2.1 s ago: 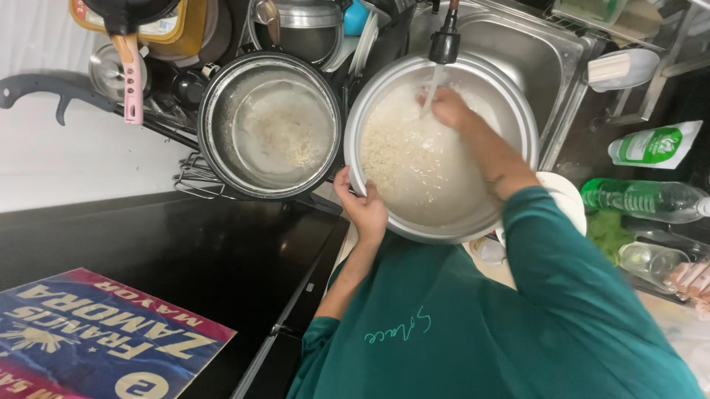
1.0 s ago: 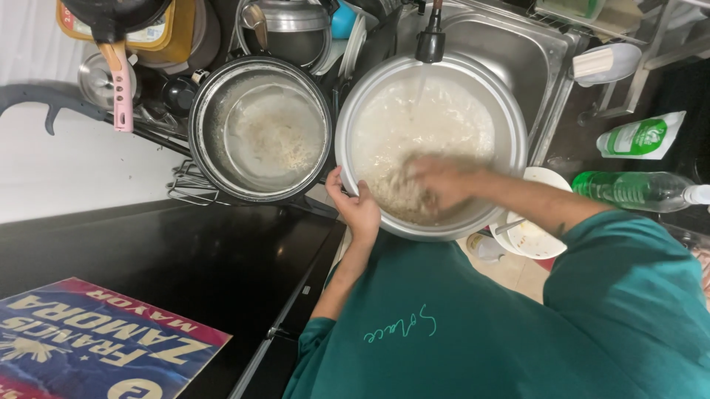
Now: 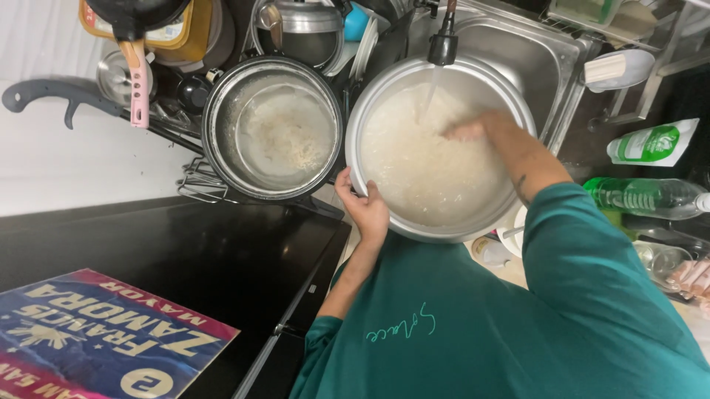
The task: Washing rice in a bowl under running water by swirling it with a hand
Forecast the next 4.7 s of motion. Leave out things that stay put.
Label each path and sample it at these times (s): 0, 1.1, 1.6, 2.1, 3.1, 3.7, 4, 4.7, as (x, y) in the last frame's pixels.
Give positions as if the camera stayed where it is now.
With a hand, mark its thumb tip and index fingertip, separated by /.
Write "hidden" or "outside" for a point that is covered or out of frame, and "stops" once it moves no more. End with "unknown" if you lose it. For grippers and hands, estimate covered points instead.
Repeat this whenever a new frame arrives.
white rice: (427, 158) (413, 157) (426, 155) (425, 178) (419, 151) (426, 165) (414, 178) (427, 153)
right hand: (444, 143)/(459, 132) (430, 132)/(429, 113) (412, 128)/(411, 130) (422, 175)/(411, 166) (396, 126)/(399, 110) (427, 168)/(425, 161) (405, 162)/(397, 161) (435, 124)/(439, 108)

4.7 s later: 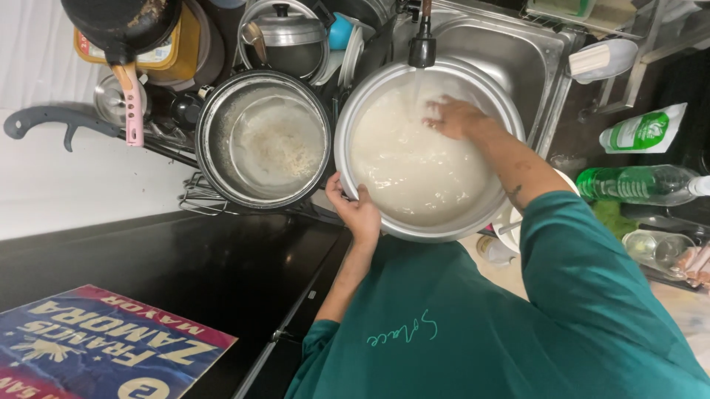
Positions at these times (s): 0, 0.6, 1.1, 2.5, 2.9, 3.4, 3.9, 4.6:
white rice: (419, 152) (419, 184) (409, 149) (417, 151) (415, 149) (417, 161) (409, 179) (415, 153)
right hand: (424, 123)/(428, 107) (384, 199)/(387, 194) (387, 158)/(399, 147) (402, 154)/(395, 134) (390, 112)/(413, 103) (382, 162)/(383, 156) (403, 209)/(399, 190) (399, 110)/(418, 109)

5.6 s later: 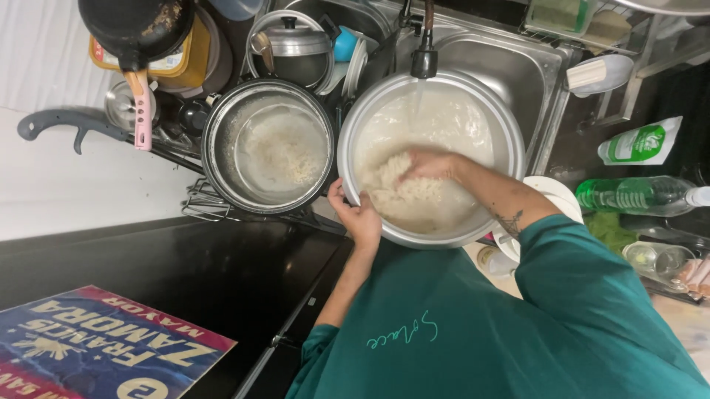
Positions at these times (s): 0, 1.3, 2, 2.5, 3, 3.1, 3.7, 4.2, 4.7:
white rice: (408, 184) (421, 186) (420, 155) (418, 163) (413, 194) (411, 189) (414, 169) (420, 161) (425, 164)
right hand: (390, 185)/(383, 172) (398, 183)/(396, 187) (416, 144)/(401, 121) (414, 137)/(401, 129) (396, 197)/(391, 192) (399, 202)/(382, 183) (376, 193)/(372, 179) (415, 117)/(423, 106) (435, 160)/(443, 154)

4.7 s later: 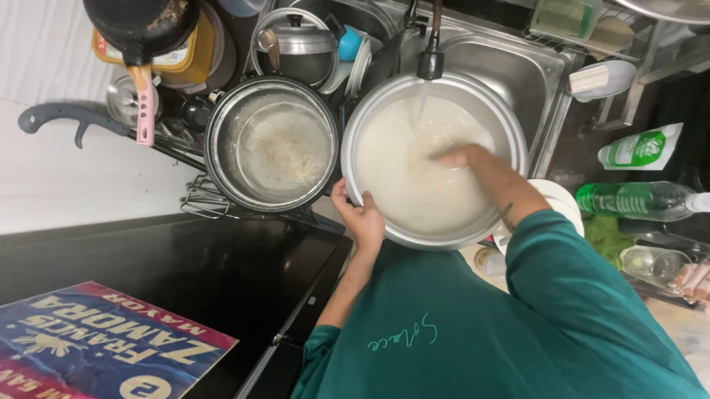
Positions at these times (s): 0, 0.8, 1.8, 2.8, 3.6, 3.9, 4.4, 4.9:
white rice: (424, 166) (422, 156) (422, 176) (420, 165) (410, 167) (419, 165) (425, 163) (422, 192)
right hand: (434, 163)/(441, 156) (405, 156)/(403, 130) (391, 192)/(388, 196) (420, 118)/(407, 122) (387, 179)/(384, 163) (389, 162)/(395, 149) (450, 144)/(455, 137) (412, 177)/(404, 180)

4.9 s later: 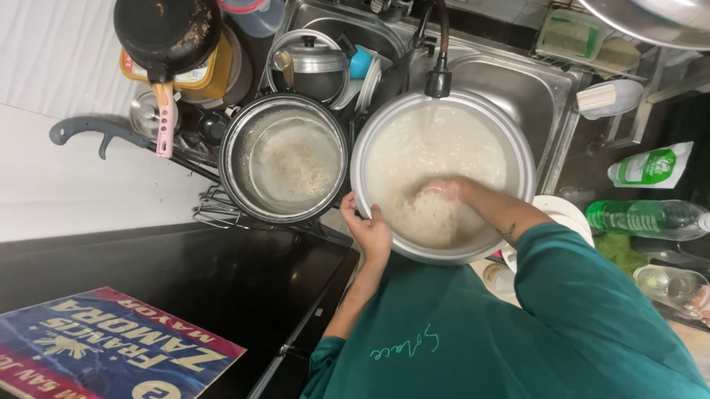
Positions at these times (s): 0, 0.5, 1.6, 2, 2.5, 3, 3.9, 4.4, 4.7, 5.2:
white rice: (429, 208) (426, 170) (420, 201) (413, 188) (429, 182) (436, 184) (428, 181) (429, 184) (427, 188) (420, 191)
right hand: (420, 193)/(412, 196) (404, 164)/(408, 150) (409, 195)/(402, 199) (388, 198)/(385, 176) (420, 152)/(422, 149) (429, 184)/(438, 181) (408, 168)/(397, 145) (418, 164)/(411, 153) (404, 209)/(392, 196) (394, 208)/(396, 188)

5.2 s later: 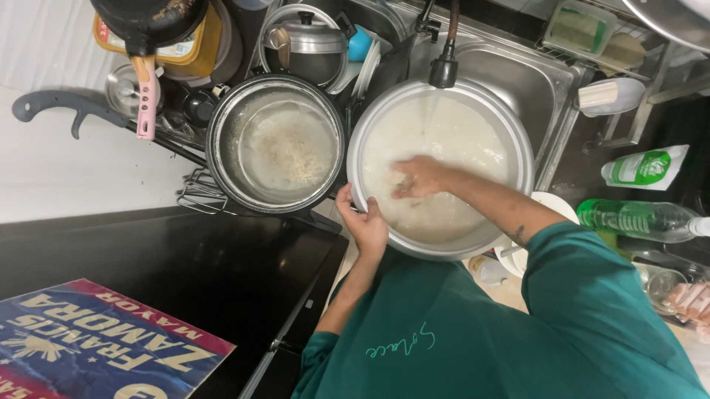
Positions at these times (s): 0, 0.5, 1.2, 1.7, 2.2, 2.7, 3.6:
white rice: (419, 180) (429, 171) (429, 179) (413, 162) (429, 162) (431, 170) (428, 170)
right hand: (392, 196)/(394, 176) (421, 135)/(436, 134) (411, 188)/(406, 185) (397, 178)/(401, 160) (416, 150)/(415, 137) (425, 118)/(423, 114) (416, 121)/(421, 117)

